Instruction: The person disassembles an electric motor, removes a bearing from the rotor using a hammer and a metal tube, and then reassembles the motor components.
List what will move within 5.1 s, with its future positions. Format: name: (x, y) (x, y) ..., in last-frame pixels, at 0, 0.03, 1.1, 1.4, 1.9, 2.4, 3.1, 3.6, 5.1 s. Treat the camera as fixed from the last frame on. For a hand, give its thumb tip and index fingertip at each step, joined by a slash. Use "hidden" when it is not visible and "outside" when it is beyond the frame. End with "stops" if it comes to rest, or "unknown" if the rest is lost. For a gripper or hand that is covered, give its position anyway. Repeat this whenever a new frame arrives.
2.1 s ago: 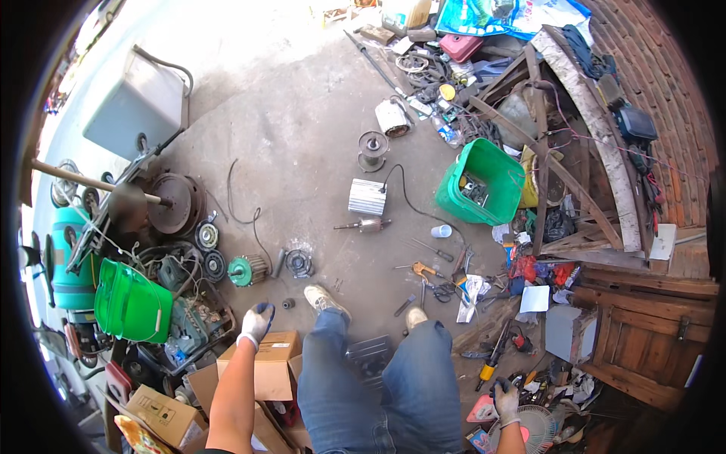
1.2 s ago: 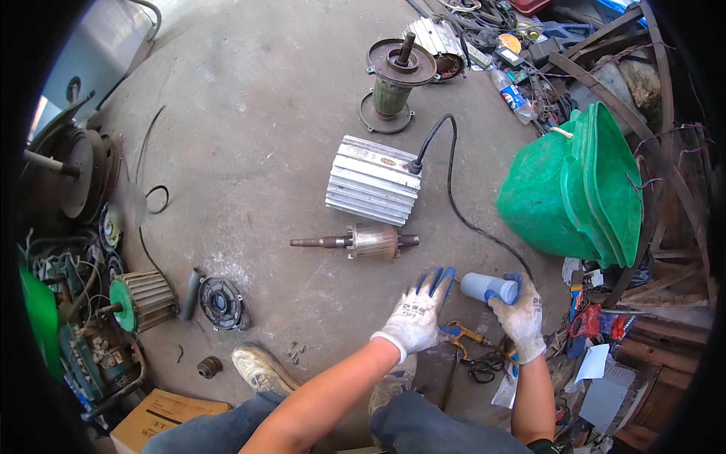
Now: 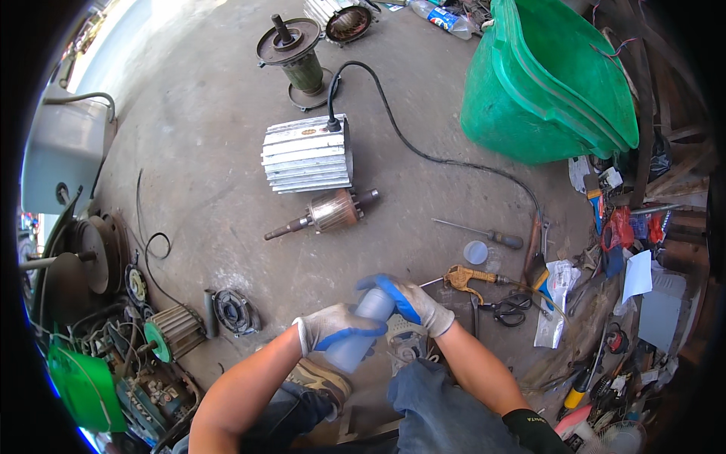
translucent plastic bearing tube: (360, 329) (359, 330) (386, 300) (375, 288) (368, 289) (368, 289) (389, 288) (407, 295) (524, 212)
round translucent plastic lid: (475, 252) (475, 252) (475, 252) (475, 252) (475, 252) (475, 252) (424, 284) (428, 297) (538, 212)
steel ball bearing: hidden hidden (443, 291) (487, 287) (533, 284) (539, 271) stops
steel ball bearing: hidden hidden (448, 287) (492, 284) (535, 277) (540, 264) stops
left hand: (380, 329)/(381, 326) (378, 330)/(380, 327) (398, 326)/(395, 285) (392, 314)/(385, 271) (377, 305)/(372, 271) (377, 310)/(372, 272) (390, 299)/(382, 270) (385, 305)/(392, 276) (197, 332)/(189, 304)
right hand: (380, 287)/(363, 288) (381, 287)/(364, 287) (460, 288)/(441, 266) (497, 292)/(483, 267) (538, 285)/(536, 263) (531, 280)/(547, 260) (424, 307)/(432, 260) (411, 321)/(424, 271) (519, 211)/(543, 184)

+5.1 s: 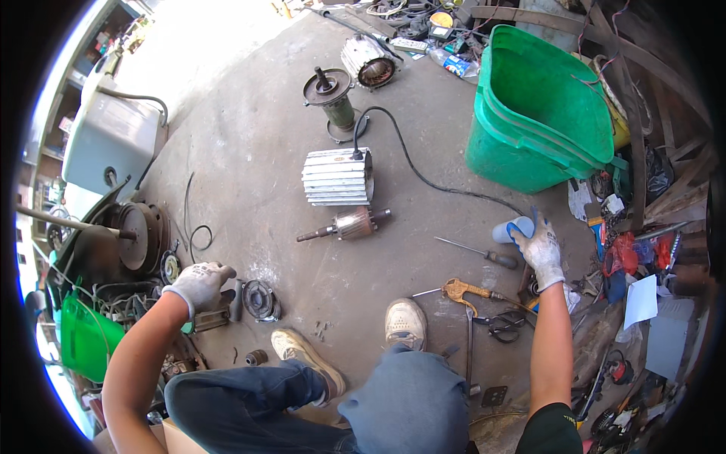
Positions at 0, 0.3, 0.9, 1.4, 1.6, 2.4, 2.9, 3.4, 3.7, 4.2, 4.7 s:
steel ball bearing: (535, 286) (535, 286) (539, 291) (555, 281) (481, 283) (386, 280) (355, 261) (412, 263) (413, 259) (398, 257) (389, 252)
rusty motor rotor with shaft: (354, 224) (354, 224) (359, 228) (361, 231) (374, 265) (389, 269) (384, 270) (390, 269) (393, 266) (385, 268) (378, 266)
ball-peen hammer: (465, 392) (465, 392) (465, 392) (465, 392) (465, 392) (465, 392) (457, 399) (497, 396) (534, 273) (637, 238) (660, 229)
left hand: (231, 297)/(230, 276) (260, 286)/(259, 257) (357, 247)/(345, 214) (361, 248)/(357, 220) (371, 293)/(375, 249) (385, 322)/(379, 252) (381, 315)/(368, 251) (400, 307)/(397, 255) (406, 299)/(407, 244) (399, 301)/(397, 247) (391, 298)/(388, 246)
right hand: (513, 231)/(537, 209) (559, 254)/(573, 245) (532, 302)/(547, 290) (545, 293)/(558, 282) (475, 313)/(483, 285) (531, 299)/(534, 283) (444, 418)/(461, 415) (489, 430)/(498, 418) (528, 339)/(548, 302) (600, 321)/(647, 261) (586, 312)/(624, 270)

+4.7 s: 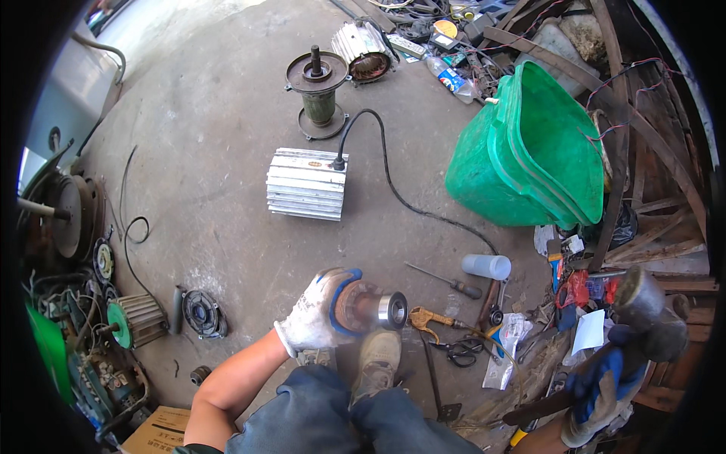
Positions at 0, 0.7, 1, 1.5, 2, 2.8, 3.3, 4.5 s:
steel ball bearing: (394, 310) (399, 314) (377, 252) (377, 252) (377, 252) (355, 266) (435, 323) (393, 328)
rusty motor rotor with shaft: (356, 305) (362, 308) (339, 287) (325, 300) (359, 327) (288, 323) (297, 283) (370, 314)
ball-peen hammer: (652, 318) (477, 324) (569, 314) (434, 325) (432, 316) hidden hidden (428, 323)
left hand: (362, 333)/(365, 279) (368, 339)/(369, 281) (354, 319)/(341, 252) (344, 332)/(328, 272) (350, 353)/(344, 290) (276, 285)/(305, 292) (317, 313)/(318, 245) (356, 287)/(379, 292)
right hand: (577, 370)/(603, 328) (471, 372)/(502, 325) (542, 357)/(564, 329) (436, 352)/(449, 345) (345, 353)/(371, 295) (352, 293)/(364, 262) (413, 350)/(428, 278) (421, 344)/(441, 339)

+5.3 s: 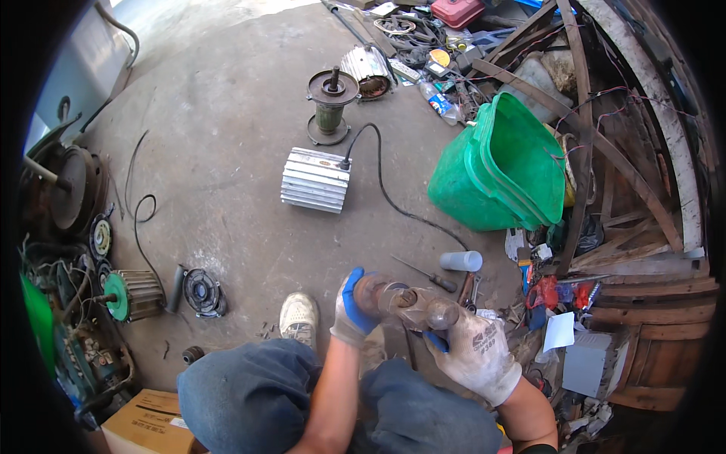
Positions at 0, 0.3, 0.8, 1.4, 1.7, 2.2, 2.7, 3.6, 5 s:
ball-peen hammer: (413, 306) (580, 305) (624, 325) (546, 334) (530, 319) (491, 307) (462, 316) (441, 328) hidden
right hand: (435, 340)/(441, 309) (510, 350)/(537, 303) (544, 365)/(588, 319) (509, 367)/(529, 327) (501, 368)/(532, 332) (487, 355)/(504, 326) (472, 360)/(483, 328) (465, 372)/(479, 343) (595, 379)/(636, 328)

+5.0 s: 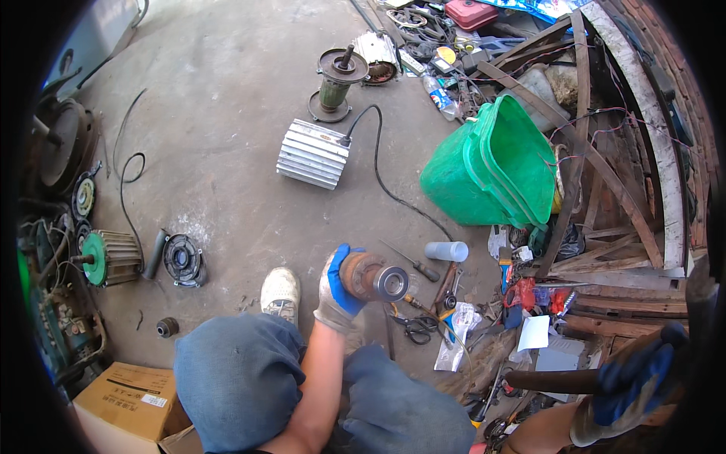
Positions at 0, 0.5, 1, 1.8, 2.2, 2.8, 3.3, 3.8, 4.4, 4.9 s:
steel ball bearing: (391, 284) (395, 283) (426, 303) (406, 278) (364, 272) (368, 270) (383, 277) (393, 280) (392, 277) (389, 283)
rusty motor rotor with shaft: (361, 275) (362, 275) (385, 287) (373, 270) (348, 266) (349, 265) (360, 268) stops
ball-peen hammer: hidden (702, 302) (604, 319) (483, 353) (443, 318) (394, 278) (670, 305) (693, 308) (584, 325) (648, 322)
left hand: (345, 249)/(365, 252) (346, 251)/(363, 252) (373, 272)/(371, 259) (352, 245)/(365, 244) (334, 244)/(348, 245) (331, 243)/(352, 243) (341, 245)/(361, 245) stops
right hand: (594, 359)/(630, 315) (609, 362)/(629, 323) (549, 353)/(586, 321) (462, 371)/(470, 363) (431, 347)/(442, 329) (398, 312)/(412, 290) (552, 348)/(585, 300) (574, 359)/(635, 290) (512, 341)/(548, 306) (535, 344)/(581, 303)

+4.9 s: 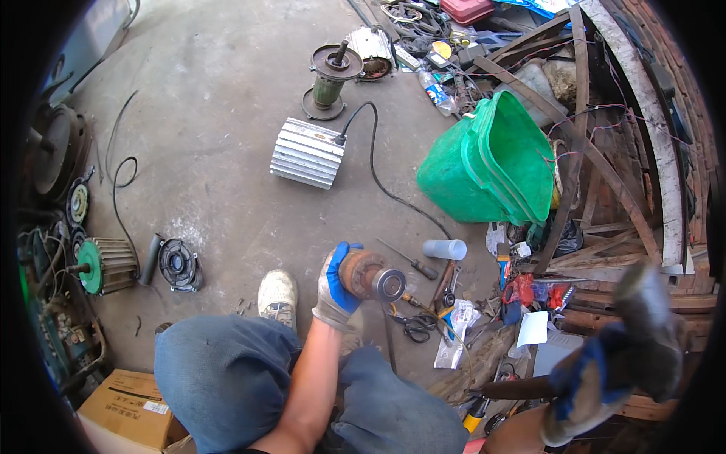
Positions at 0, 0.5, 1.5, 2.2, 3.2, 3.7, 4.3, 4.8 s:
steel ball bearing: (389, 285) (395, 284) (387, 313) hidden hidden hidden hidden hidden
steel ball bearing: (448, 299) (448, 299) (448, 299) (458, 299) (441, 289) (424, 239) (387, 240) (374, 238)
rusty motor rotor with shaft: (361, 274) (354, 269) (353, 279) (369, 239) stops
ball-peen hammer: (649, 329) (437, 334) hidden (402, 379) stops
blue-handled paintbrush: (446, 318) (446, 318) (446, 318) hidden (414, 275) (412, 266) stops
left hand: (343, 248)/(362, 248) (335, 247)/(342, 241) (348, 264)/(339, 254) (361, 259)/(377, 245) (324, 277)/(324, 262) (360, 267)/(366, 219) (355, 258)/(374, 224) (358, 244)/(366, 218)
right hand: (538, 350)/(584, 309) (426, 359)/(428, 357) (376, 319)/(381, 299) (442, 313)/(459, 299) (433, 293)/(433, 285) (396, 256)/(399, 231) (442, 308)/(443, 296) (417, 407)/(420, 403)

